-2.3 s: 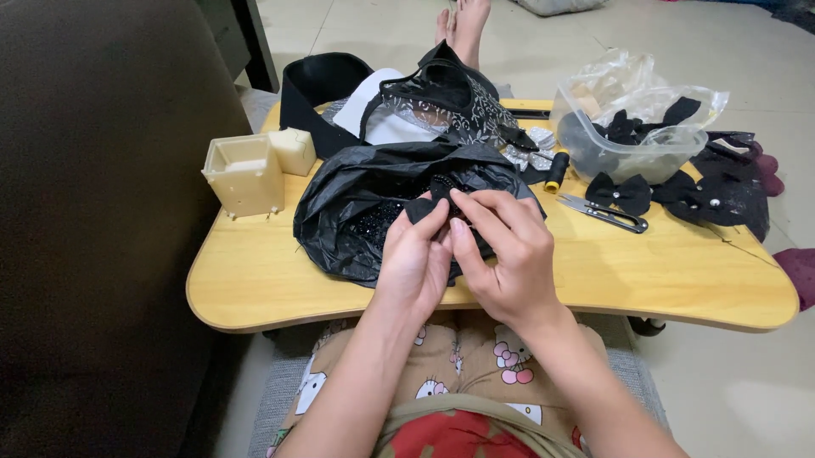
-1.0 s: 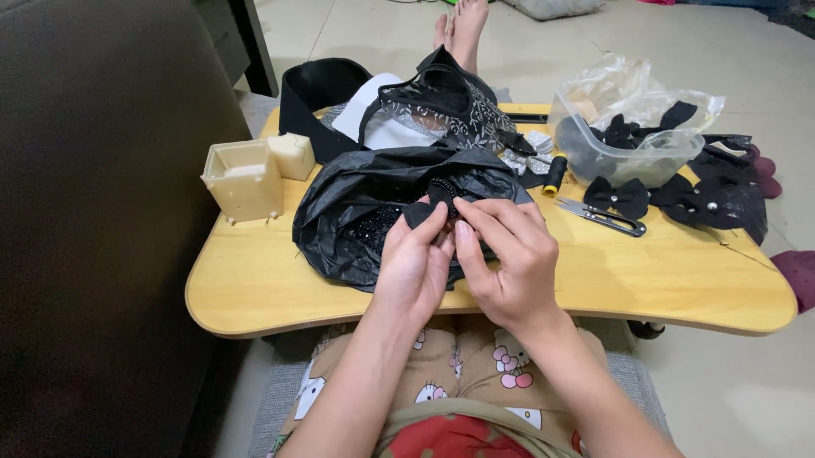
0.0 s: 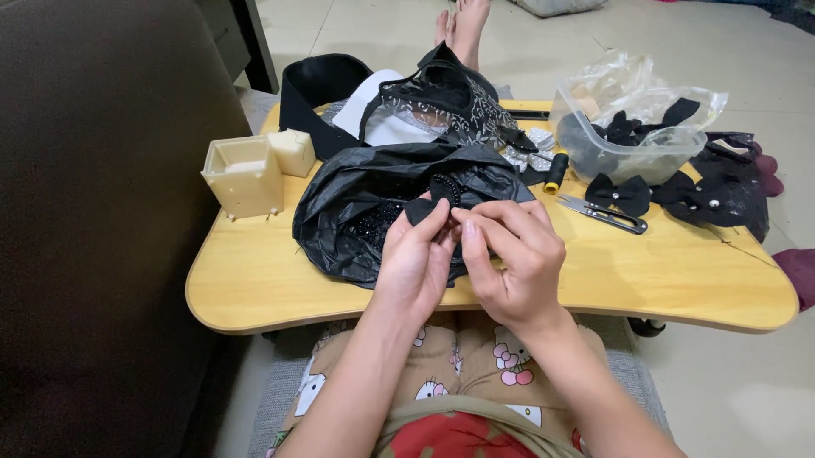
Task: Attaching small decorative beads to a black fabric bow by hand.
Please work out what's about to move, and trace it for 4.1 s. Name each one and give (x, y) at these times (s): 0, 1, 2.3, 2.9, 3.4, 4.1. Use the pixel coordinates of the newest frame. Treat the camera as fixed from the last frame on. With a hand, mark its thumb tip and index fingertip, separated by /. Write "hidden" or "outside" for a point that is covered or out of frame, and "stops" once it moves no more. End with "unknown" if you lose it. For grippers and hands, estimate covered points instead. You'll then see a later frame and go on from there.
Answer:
right hand: (471, 220)/(450, 213) (462, 217)/(453, 193) (440, 220)/(449, 164) stops

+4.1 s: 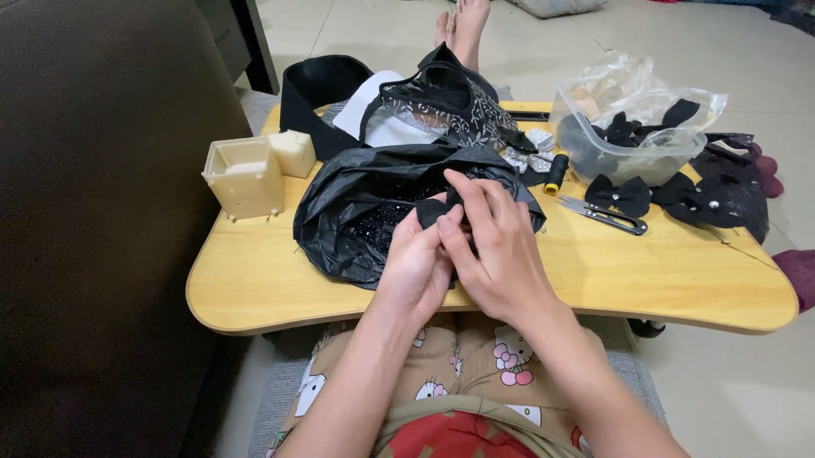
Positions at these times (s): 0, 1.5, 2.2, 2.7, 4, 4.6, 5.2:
black fabric bow with beaded trim: (441, 206) (444, 208) (446, 209) (446, 209) (460, 210) stops
left hand: (451, 206)/(455, 197) (460, 210)/(456, 198) (459, 210)/(460, 192) (459, 212)/(458, 191) (480, 216)/(470, 200) stops
right hand: (443, 220)/(443, 169) (455, 215)/(451, 172) (456, 214)/(454, 173) (456, 212)/(452, 173) (523, 183)/(496, 199) (497, 199)/(490, 203) (484, 205)/(480, 208)

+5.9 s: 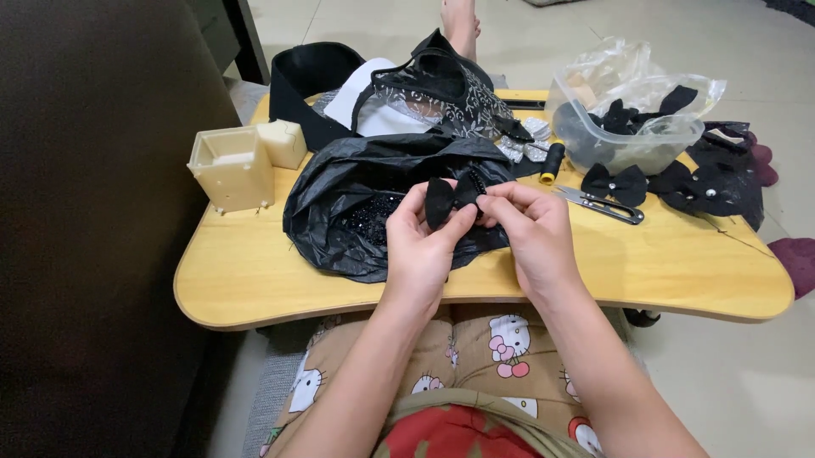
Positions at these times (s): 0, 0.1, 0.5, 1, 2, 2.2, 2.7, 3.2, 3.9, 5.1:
right hand: (479, 200)/(476, 200) (487, 198)/(479, 197) (501, 183)/(484, 189) (492, 181)/(481, 193) (507, 174)/(484, 188) (508, 173)/(484, 190) (506, 174)/(485, 188) (479, 194)/(479, 193) (468, 204)/(484, 180) (467, 194)/(480, 184)

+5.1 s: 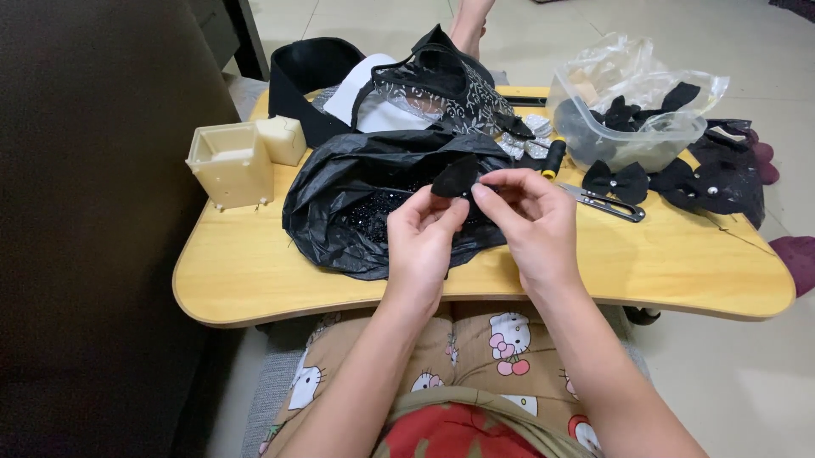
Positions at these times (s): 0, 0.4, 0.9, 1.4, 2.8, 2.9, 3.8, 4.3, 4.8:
black fabric bow with beaded trim: (463, 190) (464, 187) (476, 180) (485, 175) (482, 178) (482, 177) (478, 176) stops
left hand: (467, 203)/(465, 189) (463, 202)/(457, 186) (442, 191)/(459, 182) (469, 202)/(473, 200) (449, 196)/(460, 206) (446, 194)/(458, 203) (480, 206)/(472, 206) (466, 202)/(466, 207) (464, 200)/(465, 201)
right hand: (468, 191)/(481, 181) (489, 180)/(484, 180) (486, 186)/(486, 185) (493, 183)/(494, 181) (493, 184)/(493, 183) (491, 185)/(493, 183) (491, 183)/(492, 186) (520, 167)/(498, 184) (489, 185)/(489, 191)

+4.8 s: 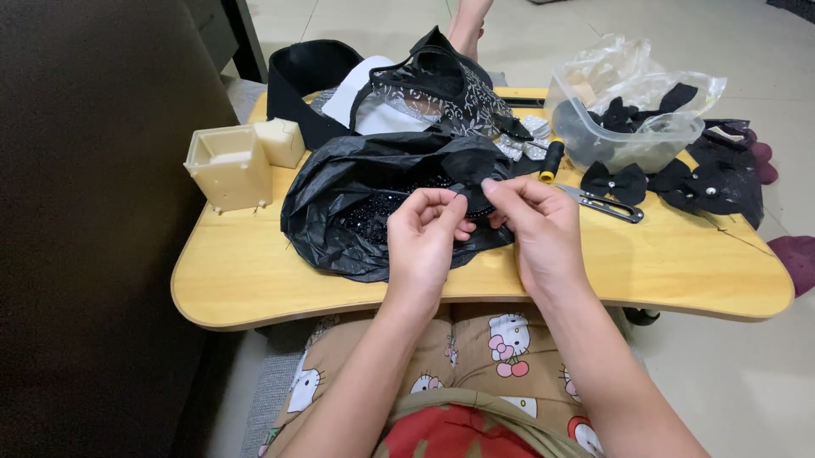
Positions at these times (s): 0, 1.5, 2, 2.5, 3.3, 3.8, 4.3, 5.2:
black fabric bow with beaded trim: (472, 182) (491, 187) (496, 190) (490, 194) (469, 204) (384, 195) (399, 213) hidden
left hand: (461, 201)/(462, 203) (474, 204)/(478, 210) (420, 185)/(453, 188) (404, 184)/(441, 181) (470, 200)/(451, 186) (395, 199)/(367, 176) (417, 207)/(404, 179) (451, 239)/(455, 237)
right hand: (486, 186)/(487, 192) (505, 175)/(505, 185) (520, 174)/(515, 188) (515, 177)/(510, 189) (513, 174)/(489, 191) (577, 179)/(562, 176) (536, 216)/(541, 196) (541, 220)/(539, 218)

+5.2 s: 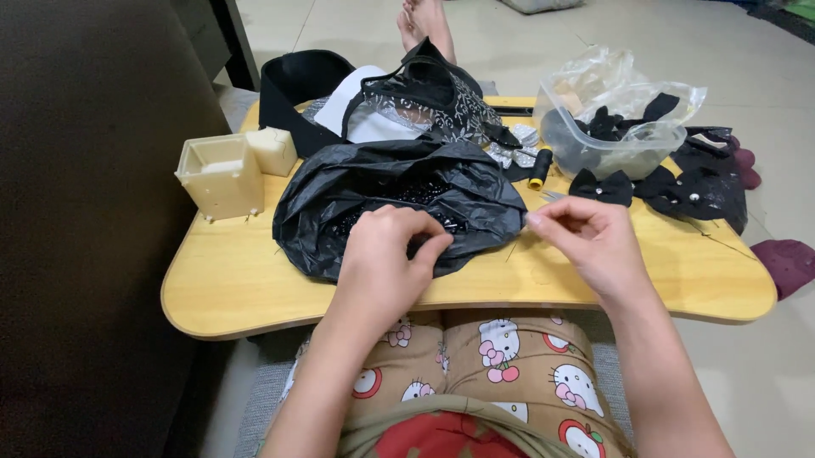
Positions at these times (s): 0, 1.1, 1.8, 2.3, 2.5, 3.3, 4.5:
sewing needle with black thread: (522, 221) (432, 228) (301, 241) (361, 208) (363, 212) (361, 219) (396, 228)
left hand: (439, 245)/(443, 243) (260, 238)/(262, 239) (285, 249)/(293, 248) (225, 214)/(222, 213) (187, 219)/(183, 225) (182, 220)/(196, 224) (386, 243)/(367, 206)
right hand: (529, 224)/(527, 222) (449, 234)/(443, 234) (350, 234)/(338, 204) (448, 183)/(444, 212) (501, 175)/(491, 203) (562, 150)/(537, 163) (402, 231)/(403, 219)

